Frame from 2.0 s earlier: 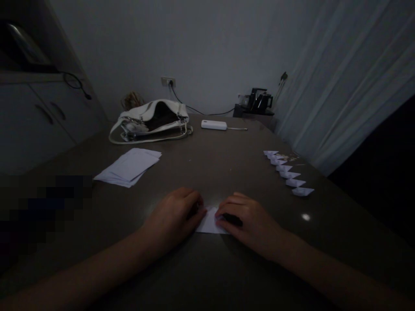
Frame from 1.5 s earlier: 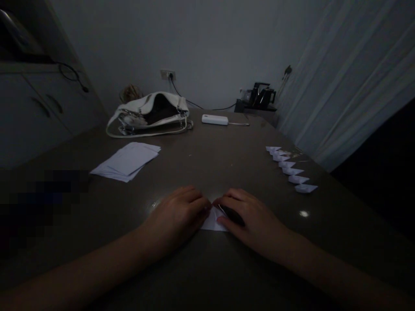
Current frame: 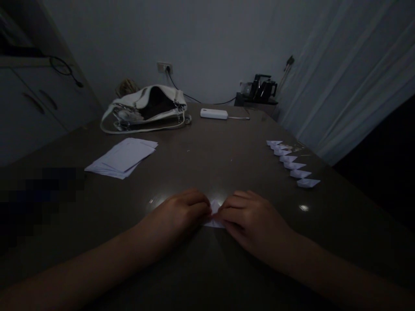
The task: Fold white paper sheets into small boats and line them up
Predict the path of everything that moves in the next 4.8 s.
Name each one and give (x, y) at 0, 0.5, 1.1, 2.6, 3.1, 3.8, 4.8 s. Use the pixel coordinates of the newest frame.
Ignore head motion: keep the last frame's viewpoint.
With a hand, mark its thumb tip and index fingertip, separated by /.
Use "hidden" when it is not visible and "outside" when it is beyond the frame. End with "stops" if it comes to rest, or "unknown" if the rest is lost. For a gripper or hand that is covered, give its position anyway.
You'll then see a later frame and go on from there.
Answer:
folded white paper: (215, 214) (214, 214) (213, 216) (210, 217) (214, 216) (214, 226) (211, 229)
left hand: (208, 215)/(211, 218) (208, 214)/(210, 216) (209, 210)/(214, 207) (198, 211)/(194, 219) (207, 232)/(210, 215) (202, 235)/(208, 236) (204, 220)/(209, 221)
right hand: (221, 219)/(217, 222) (223, 224)/(216, 226) (225, 228)/(217, 227) (227, 232)/(218, 230) (221, 230)/(215, 221) (223, 243)/(217, 231) (216, 223)/(212, 223)

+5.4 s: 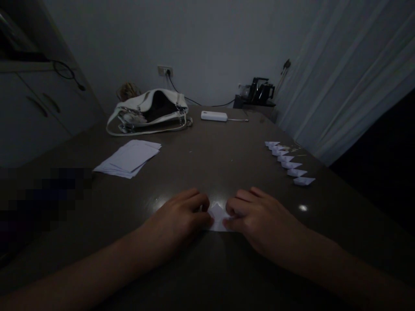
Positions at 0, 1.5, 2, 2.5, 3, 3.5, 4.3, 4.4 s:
folded white paper: (218, 219) (216, 207) (219, 219) (220, 206) (221, 210) (219, 207) (220, 216) (219, 218)
left hand: (206, 220)/(206, 230) (211, 205)/(212, 200) (216, 215)/(216, 211) (210, 218)/(224, 195) (215, 223)/(228, 200) (215, 214)/(228, 207) (219, 219)/(212, 247) (219, 218)/(211, 247)
right hand: (230, 224)/(228, 229) (224, 206)/(223, 195) (220, 209)/(222, 208) (221, 202)/(219, 194) (221, 212)/(215, 189) (222, 206)/(219, 199) (221, 205)/(220, 213) (221, 205)/(220, 214)

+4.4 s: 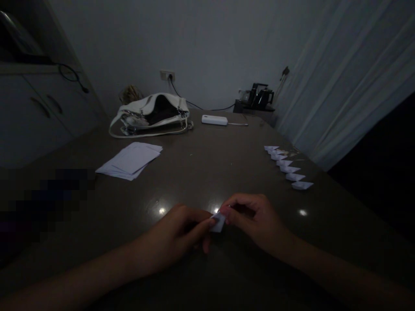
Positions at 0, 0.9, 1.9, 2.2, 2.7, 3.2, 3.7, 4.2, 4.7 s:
folded white paper: (219, 221) (220, 214) (219, 208) (218, 210) (210, 234) (214, 216) (215, 216) (220, 216) (220, 217)
left hand: (218, 221)/(210, 250) (215, 216)/(206, 243) (209, 217)/(205, 236) (210, 214)/(206, 232) (221, 222)/(224, 217) (222, 228)/(219, 209) (219, 221)/(221, 209) (214, 227)/(220, 208) (215, 221)/(216, 225)
right hand: (221, 208)/(219, 217) (228, 197)/(231, 207) (239, 175)/(237, 180) (226, 197)/(227, 201) (222, 221)/(221, 220) (214, 224)/(228, 223) (217, 217)/(224, 219) (221, 214)/(228, 201) (214, 221)/(230, 207)

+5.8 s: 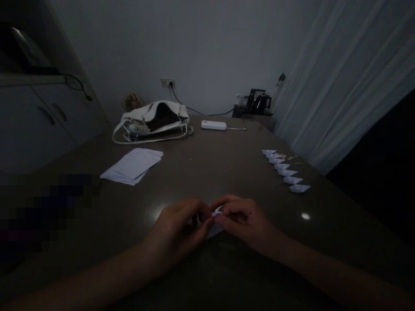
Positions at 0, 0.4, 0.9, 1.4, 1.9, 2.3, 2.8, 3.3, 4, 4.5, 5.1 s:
folded white paper: (215, 221) (218, 224) (217, 220) (219, 220) (218, 219) (221, 220) (220, 225) (216, 231) (216, 233) (216, 233) (212, 225)
left hand: (208, 221)/(211, 220) (211, 225)/(214, 226) (210, 222)/(214, 220) (216, 225)/(215, 220) (209, 212)/(217, 207) (214, 225)/(215, 213) (221, 230)/(212, 230) (215, 226)/(209, 233) (219, 226)/(213, 232) (218, 220)/(214, 230) (215, 215)/(212, 222)
right hand: (215, 218)/(220, 230) (219, 222)/(224, 230) (219, 215)/(214, 217) (218, 221)/(217, 218) (226, 216)/(227, 218) (230, 204)/(228, 209) (220, 225)/(215, 214) (217, 226)/(217, 224) (217, 226)/(216, 226) (220, 222)/(219, 226) (215, 222)/(220, 226)

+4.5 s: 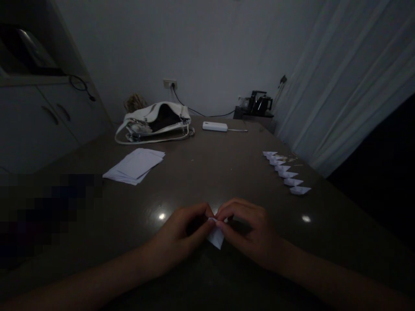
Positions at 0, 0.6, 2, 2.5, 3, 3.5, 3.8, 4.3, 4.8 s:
folded white paper: (217, 233) (212, 226) (219, 238) (220, 242) (219, 232) (220, 238) (222, 236) (215, 256) (215, 257)
left hand: (218, 221)/(214, 230) (216, 216)/(213, 223) (225, 236)/(219, 225) (227, 240)/(220, 250) (225, 237)/(220, 244) (224, 236)/(213, 247) (221, 229)/(208, 246) (222, 233)/(210, 252) (219, 228)/(203, 249)
right hand: (220, 223)/(219, 227) (216, 223)/(220, 227) (216, 220)/(228, 238) (217, 225)/(231, 238) (219, 222)/(230, 242) (217, 227)/(224, 249) (220, 225)/(225, 246) (215, 250)/(225, 270) (214, 246)/(225, 268)

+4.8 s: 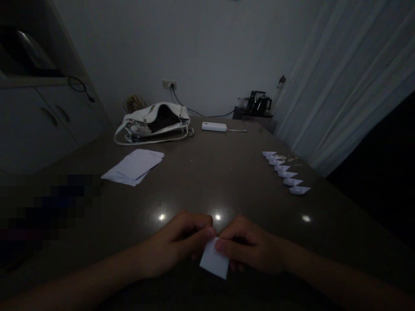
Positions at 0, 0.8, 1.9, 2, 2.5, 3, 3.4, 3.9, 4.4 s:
folded white paper: (215, 257) (214, 229) (216, 232) (215, 233) (213, 248) (216, 219) (216, 224) (215, 223) (216, 218)
left hand: (219, 229)/(203, 250) (224, 239)/(217, 250) (214, 222)/(211, 249) (215, 222)/(209, 245) (216, 235)/(211, 248) (214, 227)/(214, 210) (211, 230)/(211, 230) (209, 224)/(209, 225) (210, 218)/(207, 217)
right hand: (214, 247)/(225, 269) (217, 225)/(221, 246) (217, 237)/(224, 258) (217, 241)/(225, 260) (218, 235)/(225, 246) (221, 210)/(227, 224) (225, 222)/(220, 220) (220, 221)/(221, 221) (217, 212)/(222, 214)

